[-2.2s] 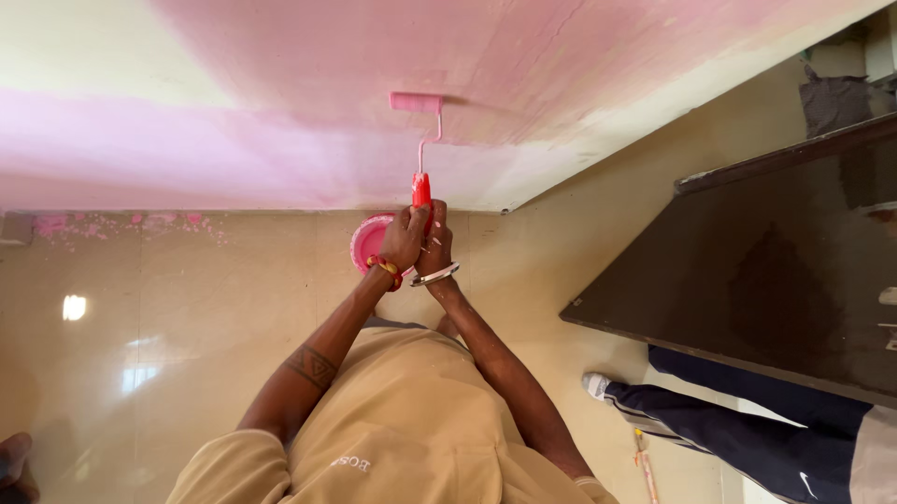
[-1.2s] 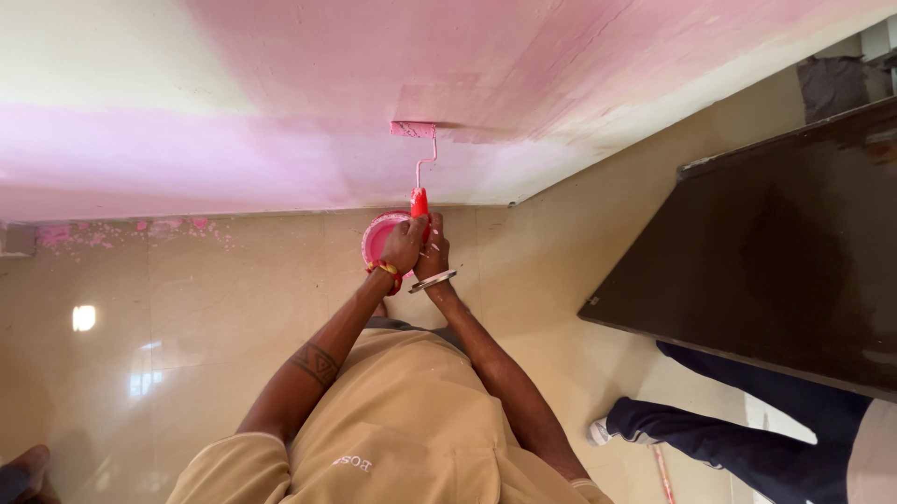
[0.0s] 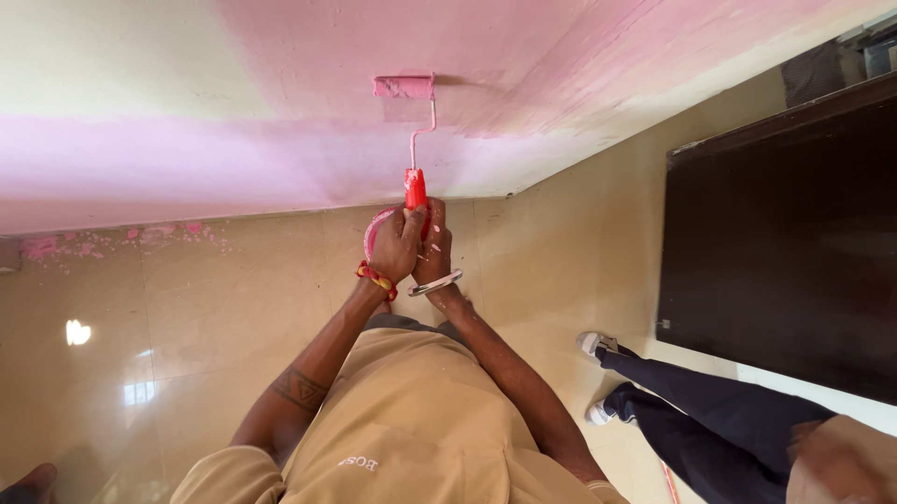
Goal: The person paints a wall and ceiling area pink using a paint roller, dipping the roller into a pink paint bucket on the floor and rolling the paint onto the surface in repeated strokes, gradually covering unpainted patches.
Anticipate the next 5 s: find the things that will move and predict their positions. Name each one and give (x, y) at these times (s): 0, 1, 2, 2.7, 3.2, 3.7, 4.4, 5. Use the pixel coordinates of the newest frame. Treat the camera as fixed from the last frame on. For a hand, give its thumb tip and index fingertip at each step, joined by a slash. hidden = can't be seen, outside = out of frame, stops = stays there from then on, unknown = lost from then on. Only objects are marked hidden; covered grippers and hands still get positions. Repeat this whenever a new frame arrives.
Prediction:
small paint roller with red handle: (415, 172) (388, 178) (371, 193) (363, 191) (356, 188) (388, 164) (414, 175) (438, 184)
left hand: (418, 211)/(419, 230) (394, 213)/(396, 227) (376, 214)/(382, 233) (367, 215)/(375, 237) (362, 215)/(370, 235) (384, 212)/(388, 212) (422, 211)/(420, 224) (446, 208)/(439, 220)
right hand: (410, 218)/(419, 204) (387, 221)/(394, 209) (366, 225)/(375, 211) (356, 227)/(363, 205) (349, 226)/(360, 202) (382, 215)/(388, 197) (407, 220)/(418, 202) (433, 216)/(441, 204)

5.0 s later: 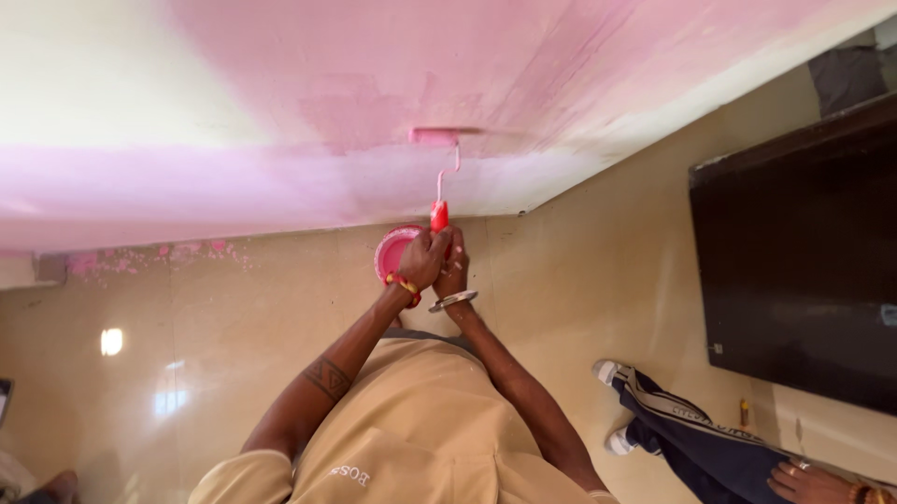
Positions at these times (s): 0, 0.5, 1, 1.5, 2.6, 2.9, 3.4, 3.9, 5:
small paint roller with red handle: (440, 203) (439, 197) (447, 177) (446, 183) (459, 199) (471, 188) (456, 197) (473, 158) (493, 166)
left hand: (448, 227)/(443, 239) (451, 223)/(444, 233) (449, 218)/(445, 226) (459, 224)/(455, 219) (479, 228)/(478, 216) (481, 224)/(482, 211) (476, 225)/(471, 218) (470, 206)/(465, 213) (514, 183)/(510, 174)
right hand: (434, 235)/(442, 222) (433, 226)/(438, 215) (439, 226)/(444, 210) (441, 223)/(443, 210) (455, 224)/(461, 213) (464, 221)/(469, 209) (455, 222)/(459, 213) (470, 214)/(466, 200) (492, 186)/(495, 173)

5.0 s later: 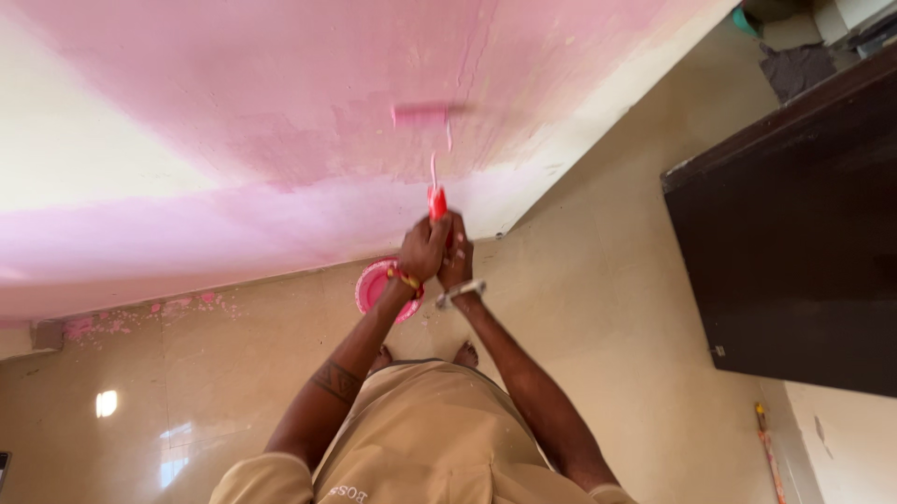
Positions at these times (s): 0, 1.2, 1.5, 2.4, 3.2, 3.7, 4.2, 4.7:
small paint roller with red handle: (436, 188) (459, 178) (510, 61) (505, 130) (473, 195) (559, 21) (501, 117) (513, 78)
left hand: (455, 201)/(455, 194) (481, 191)/(479, 193) (498, 150)/(494, 155) (504, 177)/(496, 179) (499, 205)/(495, 209) (542, 113)/(532, 120) (515, 139)/(508, 145) (522, 113)/(518, 111)
right hand: (437, 206)/(440, 194) (461, 205)/(462, 193) (490, 158)/(490, 142) (502, 183)/(493, 176) (476, 215)/(478, 205) (530, 116)/(524, 108) (502, 142)/(499, 129) (507, 120)/(505, 103)

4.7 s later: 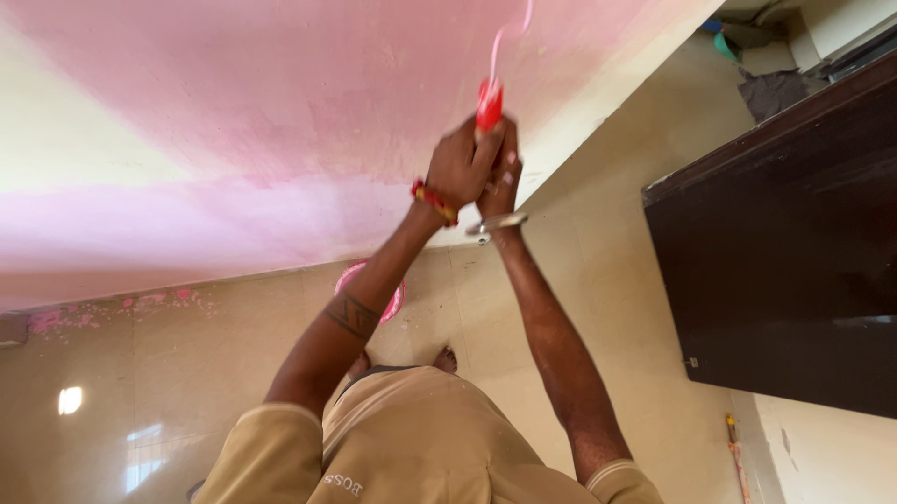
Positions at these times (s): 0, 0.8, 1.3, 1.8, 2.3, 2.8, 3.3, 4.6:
small paint roller with red handle: (492, 85) (447, 151) (463, 31) (406, 232) (428, 215) (416, 218) (406, 218) (384, 219)
left hand: (499, 119)/(497, 118) (465, 154)/(463, 156) (455, 125)/(459, 120) (418, 235)/(419, 258) (433, 238)/(432, 254) (434, 242)/(439, 236) (422, 237)/(423, 238) (395, 242)/(399, 241)
right hand: (485, 126)/(485, 109) (451, 163)/(453, 150) (451, 137)/(453, 116) (401, 245)/(406, 236) (420, 248)/(423, 243) (418, 242)/(422, 233) (403, 248)/(408, 235) (378, 248)/(383, 234)

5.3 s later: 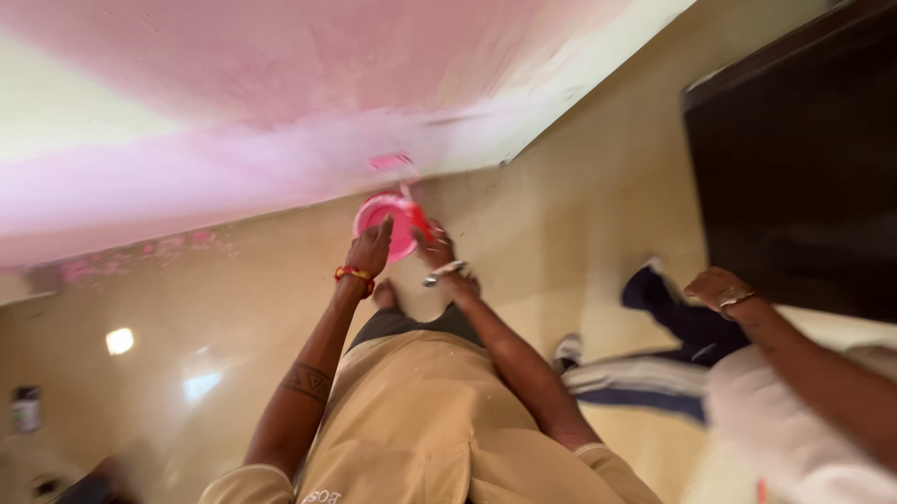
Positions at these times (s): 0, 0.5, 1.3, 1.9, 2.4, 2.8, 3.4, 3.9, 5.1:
small paint roller with red handle: (413, 206) (422, 271) (379, 246) (379, 259) (385, 268) (387, 271) (384, 237) (511, 129) outside
left hand: (388, 215)/(387, 239) (317, 338)/(316, 353) (317, 377)/(303, 387) (333, 383)/(316, 394) (339, 389)/(323, 400) (338, 398)/(321, 410) (391, 352)/(373, 351) (406, 298)/(397, 299) (430, 242)/(423, 245)
right hand: (409, 220)/(414, 210) (416, 281)/(431, 274) (369, 250)/(386, 240) (376, 265)/(383, 259) (388, 279)/(391, 273) (391, 280)/(393, 275) (396, 256)/(404, 245) (536, 162)/(534, 153) (654, 45)/(626, 27)

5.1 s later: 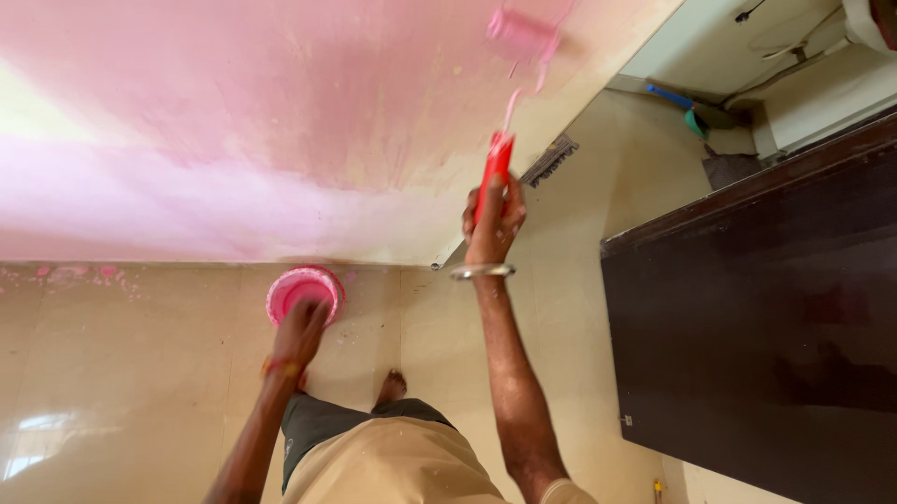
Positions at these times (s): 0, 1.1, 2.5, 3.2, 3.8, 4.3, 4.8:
small paint roller with red handle: (503, 136) (496, 171) (518, 134) (454, 187) (448, 216) (441, 244) (458, 227)
left hand: (328, 313)/(324, 318) (435, 236)/(447, 236) (484, 219)/(479, 217) (455, 237)/(460, 218) (453, 245)/(454, 236) (460, 250)/(458, 249) (462, 247)/(463, 241)
right hand: (504, 167)/(495, 155) (480, 221)/(474, 212) (485, 205)/(498, 200) (436, 253)/(439, 240) (452, 263)/(443, 243) (458, 264)/(455, 256) (447, 258)/(447, 256)

